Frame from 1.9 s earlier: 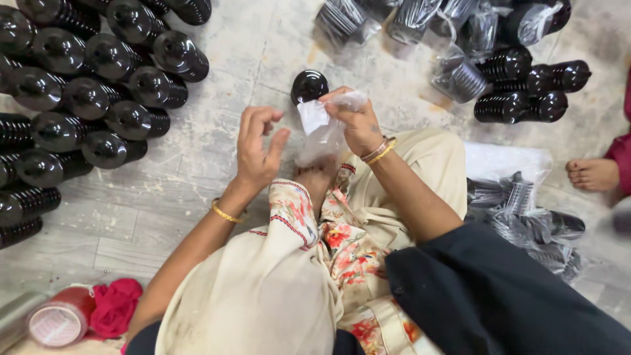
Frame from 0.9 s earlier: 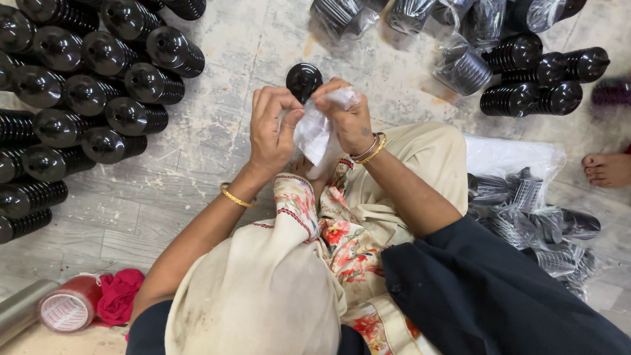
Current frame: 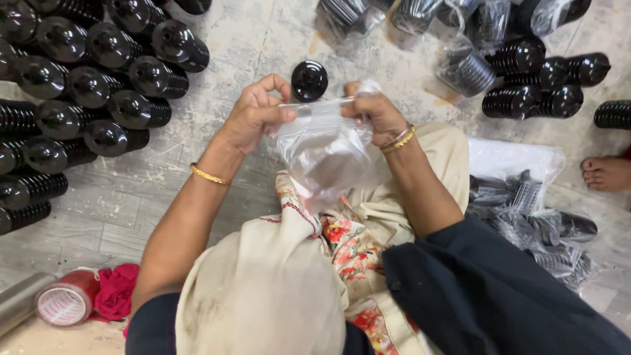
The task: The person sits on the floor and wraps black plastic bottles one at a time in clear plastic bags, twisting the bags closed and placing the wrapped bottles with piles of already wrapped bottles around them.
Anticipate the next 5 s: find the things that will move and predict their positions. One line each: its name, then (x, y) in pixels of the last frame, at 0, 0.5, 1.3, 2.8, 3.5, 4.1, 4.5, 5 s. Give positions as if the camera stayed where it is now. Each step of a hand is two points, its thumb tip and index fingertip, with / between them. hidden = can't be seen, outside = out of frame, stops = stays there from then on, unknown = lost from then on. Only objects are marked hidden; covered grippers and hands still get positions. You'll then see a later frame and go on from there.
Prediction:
black ribbed plastic bottle: (309, 80) (305, 81) (285, 111) (294, 95) (287, 141) (296, 116) (303, 109) (298, 100)
clear plastic bag: (320, 148) (305, 85) (290, 114) (296, 95) (288, 141) (296, 116) (303, 109) (297, 100)
bunch of clear plastic bags: (366, 104) (365, 96) (338, 59) (340, 132) (327, 140) (327, 133) (352, 91) (328, 133)
left hand: (291, 114)/(283, 99) (284, 67)/(282, 64) (279, 102)/(278, 93) (272, 110)/(277, 101) (291, 115)/(296, 112) (282, 112)/(291, 107) (290, 117)/(296, 111) (287, 115)/(292, 109)
right hand: (346, 110)/(360, 108) (327, 73)/(327, 58) (309, 95)/(316, 93) (323, 80)/(313, 93) (303, 118)/(305, 115) (305, 107)/(304, 110) (311, 116)/(316, 111) (306, 111)/(301, 92)

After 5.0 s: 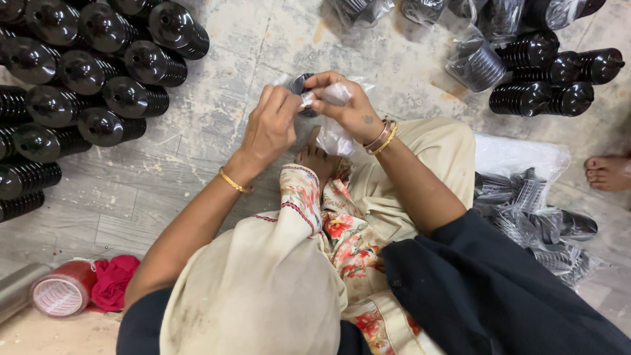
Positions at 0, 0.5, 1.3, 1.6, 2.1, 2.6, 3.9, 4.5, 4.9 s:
black ribbed plastic bottle: (306, 94) (311, 89) (302, 118) (306, 126) (303, 118) (303, 103) (297, 117) (293, 93) (300, 105)
clear plastic bag: (304, 94) (309, 89) (302, 118) (306, 126) (303, 118) (303, 103) (297, 117) (293, 93) (300, 105)
bunch of clear plastic bags: (336, 128) (338, 120) (326, 130) (332, 124) (333, 125) (364, 88) (324, 134) (329, 116) (333, 121)
left hand: (293, 109)/(299, 103) (280, 111)/(293, 97) (298, 100)/(300, 97) (301, 103)/(307, 101) (301, 122)/(307, 109) (302, 114)/(305, 107) (293, 111)/(293, 105) (284, 106)/(283, 103) (280, 108)/(282, 103)
right hand: (313, 105)/(309, 85) (325, 90)/(329, 86) (308, 99)/(311, 102) (308, 99)/(311, 95) (315, 113)/(316, 96) (318, 110)/(318, 95) (304, 113)/(299, 103) (323, 80)/(322, 80) (315, 99)/(306, 79)

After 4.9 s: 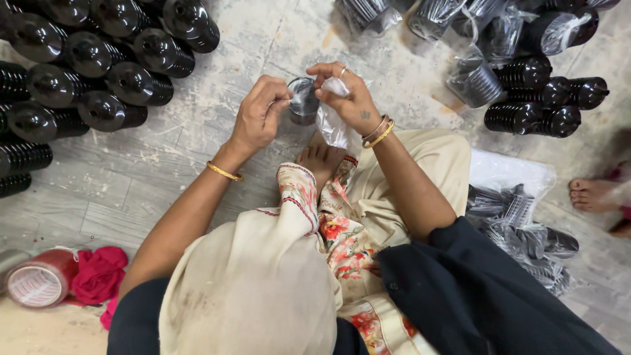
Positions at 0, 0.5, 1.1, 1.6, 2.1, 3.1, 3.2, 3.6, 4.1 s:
black ribbed plastic bottle: (302, 101) (296, 102) (297, 113) (298, 117) (307, 91) (301, 117) (303, 116) (305, 119) (307, 123)
clear plastic bag: (302, 101) (296, 102) (297, 113) (298, 114) (307, 91) (301, 115) (303, 114) (305, 117) (309, 120)
bunch of clear plastic bags: (333, 118) (342, 89) (342, 93) (328, 126) (340, 109) (329, 139) (330, 136) (333, 132) (344, 131)
left hand: (283, 101)/(285, 96) (285, 105)/(286, 101) (306, 118)/(299, 98) (295, 103)/(293, 102) (302, 106)/(298, 104) (304, 101)/(302, 98) (305, 106)/(301, 104) (300, 102)/(300, 100) (295, 108)/(305, 102)
right hand: (317, 95)/(310, 76) (296, 114)/(289, 90) (304, 106)/(302, 99) (306, 107)/(299, 91) (336, 71)/(336, 70) (310, 109)/(314, 107) (311, 107)/(314, 105) (313, 108)/(314, 107) (334, 78)/(320, 94)

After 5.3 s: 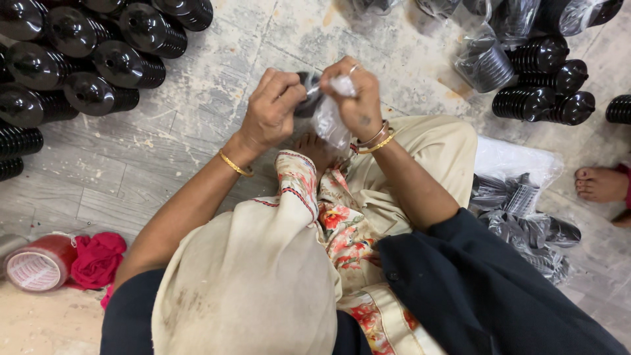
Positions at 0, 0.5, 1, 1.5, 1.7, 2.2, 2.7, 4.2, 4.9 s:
black ribbed plastic bottle: (308, 94) (311, 121) (307, 115) (315, 69) (306, 78) (294, 97) (298, 91) outside outside
clear plastic bag: (310, 92) (311, 119) (307, 113) (315, 71) (308, 80) (295, 95) (300, 88) outside outside
bunch of clear plastic bags: (332, 118) (329, 126) (334, 116) (380, 69) (381, 65) (320, 120) (373, 68) (362, 131) (449, 166)
black ribbed plastic bottle: hidden hidden hidden hidden hidden hidden hidden (349, 72) (500, 114)
left hand: (292, 99)/(301, 93) (305, 104)/(314, 93) (304, 92)/(306, 88) (303, 100)/(306, 90) (306, 101)/(308, 92) (292, 102)/(295, 92) (284, 103)/(293, 89) (338, 93)/(348, 64) (444, 108)/(478, 112)
right hand: (324, 86)/(327, 84) (318, 91)/(318, 88) (314, 91)/(323, 68) (320, 94)/(326, 80) (317, 85)/(326, 66) (304, 94)/(296, 81) (310, 90)/(315, 73) (369, 108)/(378, 99) (449, 149)/(452, 141)

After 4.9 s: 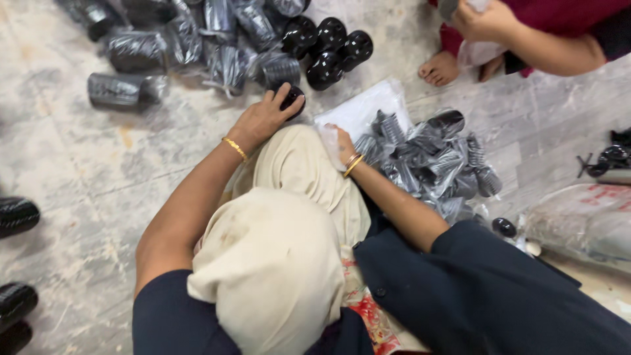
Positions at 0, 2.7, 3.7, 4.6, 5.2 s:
bunch of clear plastic bags: (330, 143) (151, 163) (60, 264) (204, 163) (229, 147)
black ribbed plastic bottle: (290, 101) (313, 60) stops
black ribbed plastic bottle: hidden hidden outside (76, 157) (172, 89)
black ribbed plastic bottle: hidden hidden outside (117, 146) (203, 91)
black ribbed plastic bottle: hidden hidden outside (126, 185) (198, 122)
black ribbed plastic bottle: hidden hidden outside (152, 168) (226, 125)
black ribbed plastic bottle: hidden outside (44, 297) (161, 219) (187, 189)
black ribbed plastic bottle: hidden (6, 280) (31, 258) (187, 183) (209, 169)
left hand: (278, 114)/(301, 98) outside outside (113, 171)/(59, 151) (189, 101)/(158, 70)
right hand: (318, 133)/(316, 125) (110, 141)/(116, 137) (74, 294)/outside (194, 221)/(151, 229) (199, 215)/(173, 204)

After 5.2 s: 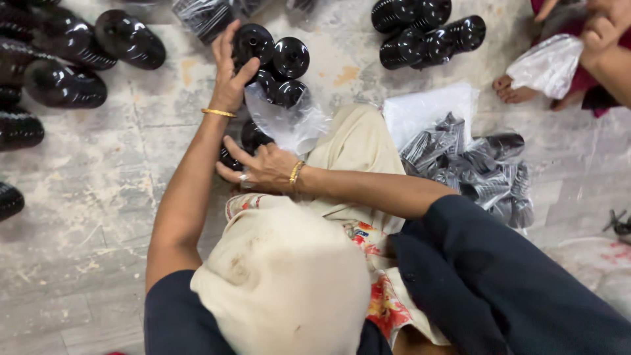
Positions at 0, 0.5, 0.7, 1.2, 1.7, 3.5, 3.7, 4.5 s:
bunch of clear plastic bags: (288, 120) (286, 110) (308, 86) (392, 33) (451, 78) (399, 154) stops
black ribbed plastic bottle: (252, 44) (250, 36) (250, 36) (272, 27) (353, 27) (387, 6) stops
black ribbed plastic bottle: (290, 57) (289, 53) (289, 53) (318, 23) (377, 13) outside stops
black ribbed plastic bottle: (260, 84) (260, 78) (265, 64) (297, 57) (362, 62) (376, 32) stops
black ribbed plastic bottle: (289, 95) (296, 93) (320, 71) (361, 27) (417, 25) stops
black ribbed plastic bottle: (235, 154) (230, 128) (257, 111) (333, 69) (392, 58) stops
black ribbed plastic bottle: (257, 135) (252, 121) (280, 94) (364, 47) (423, 58) stops
black ribbed plastic bottle: hidden hidden hidden hidden hidden (154, 46) (204, 62) (261, 87)
black ribbed plastic bottle: hidden hidden hidden hidden hidden (98, 34) (159, 52) (224, 82)
left hand: (260, 59)/(236, 14) (177, 104)/(157, 61) (216, 98)/(194, 55) (283, 76)/outside (346, 86)/(341, 10) (179, 54)/(146, 12) (224, 72)/(196, 30) unknown
right hand: (240, 182)/(219, 167) (243, 142)/(219, 129) (270, 128)/(244, 104) (347, 95)/(329, 58) (386, 118)/(395, 74) (349, 172)/(340, 160) stops

